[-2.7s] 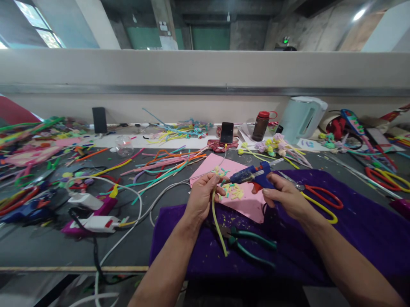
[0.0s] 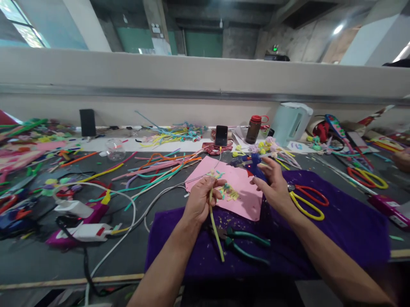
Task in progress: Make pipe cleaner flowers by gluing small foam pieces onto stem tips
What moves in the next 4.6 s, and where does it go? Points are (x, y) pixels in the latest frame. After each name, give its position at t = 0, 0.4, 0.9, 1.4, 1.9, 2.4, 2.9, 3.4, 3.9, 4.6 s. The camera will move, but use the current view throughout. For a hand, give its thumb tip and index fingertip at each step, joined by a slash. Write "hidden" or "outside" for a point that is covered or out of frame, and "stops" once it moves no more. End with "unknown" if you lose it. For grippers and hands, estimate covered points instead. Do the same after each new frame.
blue hot glue gun: (256, 160) (254, 150) (237, 163) (253, 157) stops

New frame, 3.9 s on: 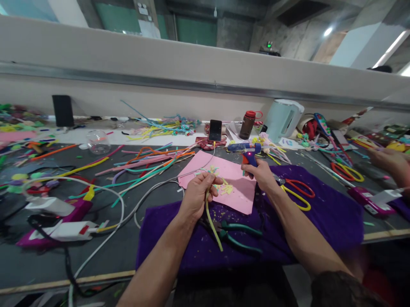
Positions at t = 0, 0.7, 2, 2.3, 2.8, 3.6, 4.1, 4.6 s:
left hand: (216, 174)/(216, 181) (217, 174)/(218, 181) (217, 175)/(218, 182) (217, 175)/(218, 182) (217, 175)/(218, 182) (220, 177)/(219, 183) (225, 181)/(223, 187) (226, 182)/(224, 188)

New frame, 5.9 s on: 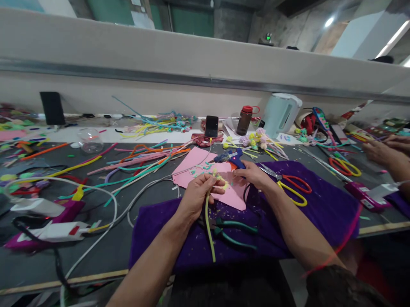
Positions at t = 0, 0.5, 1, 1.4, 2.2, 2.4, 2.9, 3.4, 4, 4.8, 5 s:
blue hot glue gun: (233, 158) (238, 157) (247, 145) (246, 150) (245, 162) (242, 163) (248, 158) (246, 163) (243, 167) (240, 169) (240, 169)
yellow pipe cleaner flower stem: (208, 222) (207, 221) (205, 219) (201, 217) (198, 217) (199, 214) (197, 227) (201, 214) (201, 218) stops
left hand: (218, 178)/(218, 183) (219, 178)/(218, 184) (216, 178)/(217, 184) (208, 173)/(209, 179) (206, 174)/(205, 179) (206, 173)/(206, 178) (205, 174)/(207, 180) (207, 174)/(206, 181) (207, 177)/(206, 184) stops
right hand: (233, 173)/(235, 170) (241, 171)/(242, 169) (244, 160)/(244, 154) (244, 171)/(241, 159) (245, 178)/(241, 181) (246, 177)/(240, 186) (249, 175)/(240, 175) (249, 178)/(242, 186) (246, 181)/(246, 187) (242, 182)/(243, 185) (242, 182)/(244, 185)

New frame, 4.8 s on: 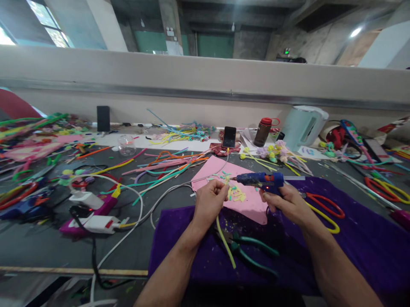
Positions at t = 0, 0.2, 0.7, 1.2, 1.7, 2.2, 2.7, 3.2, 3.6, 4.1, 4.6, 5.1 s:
blue hot glue gun: (264, 181) (263, 181) (263, 182) (263, 181) (265, 182) (271, 172) (260, 176) stops
yellow pipe cleaner flower stem: (220, 229) (220, 228) (220, 228) (220, 228) (220, 228) (214, 235) (219, 237) (224, 242) (224, 240) (216, 238) (214, 242) (213, 246)
left hand: (228, 186)/(227, 193) (229, 186)/(227, 193) (229, 186)/(227, 193) (229, 186)/(227, 193) (228, 187)/(227, 193) (227, 184)/(224, 189) (233, 187)/(231, 196) (239, 191)/(237, 202) (242, 194)/(239, 203) (246, 204)/(241, 209) stops
right hand: (264, 195)/(265, 197) (264, 194)/(266, 198) (263, 196)/(265, 199) (263, 195)/(264, 197) (266, 196)/(265, 200) (271, 175)/(274, 179) (265, 177)/(269, 182) (249, 195)/(247, 192) (249, 196)/(249, 198) (260, 191)/(259, 192) (257, 197)/(256, 198) (255, 198)/(254, 199)

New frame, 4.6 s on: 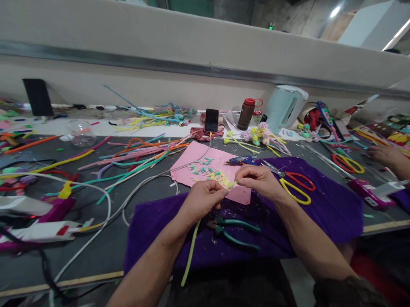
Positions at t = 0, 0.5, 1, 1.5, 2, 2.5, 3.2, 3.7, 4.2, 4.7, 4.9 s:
yellow pipe cleaner flower stem: (195, 234) (193, 237) (190, 239) (190, 238) (185, 241) (183, 240) (183, 234) (183, 229) (185, 227) (205, 218) (205, 216)
left hand: (228, 191)/(224, 198) (227, 190)/(223, 198) (230, 190)/(224, 200) (229, 188)/(227, 197) (226, 186)/(226, 194) (225, 187)/(226, 196) (223, 186)/(226, 194) (225, 186)/(226, 195) (225, 185)/(226, 194) (213, 172)/(218, 174) (212, 171)/(219, 171)
right hand: (239, 182)/(238, 183) (237, 184)/(236, 185) (236, 181)/(237, 184) (235, 184)/(235, 187) (238, 177)/(232, 178) (232, 191)/(225, 175) (235, 187)/(228, 172) (234, 191)/(226, 178) (233, 191)/(226, 183) (224, 182)/(222, 186) (211, 182)/(210, 187)

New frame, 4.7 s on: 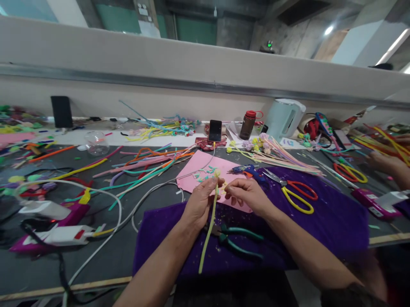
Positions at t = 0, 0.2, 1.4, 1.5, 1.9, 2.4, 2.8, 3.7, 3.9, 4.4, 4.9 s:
yellow pipe cleaner flower stem: (211, 224) (211, 222) (231, 233) (234, 235) (242, 239) (242, 239) (242, 238) (232, 232) (232, 233) (232, 226) (233, 226)
left hand: (218, 180)/(223, 182) (217, 179)/(224, 179) (214, 181)/(220, 176) (213, 181)/(220, 177) (218, 190)/(221, 180) (219, 190)/(219, 183) (219, 189)/(223, 178) (222, 188)/(224, 191) stops
right hand: (228, 189)/(227, 194) (216, 189)/(215, 194) (221, 198)/(224, 204) (222, 199)/(224, 204) (224, 202)/(225, 208) (224, 203)/(226, 208) (224, 199)/(225, 205) (222, 198)/(219, 203) (221, 198)/(218, 204) (221, 195)/(221, 200) (223, 192)/(222, 198)

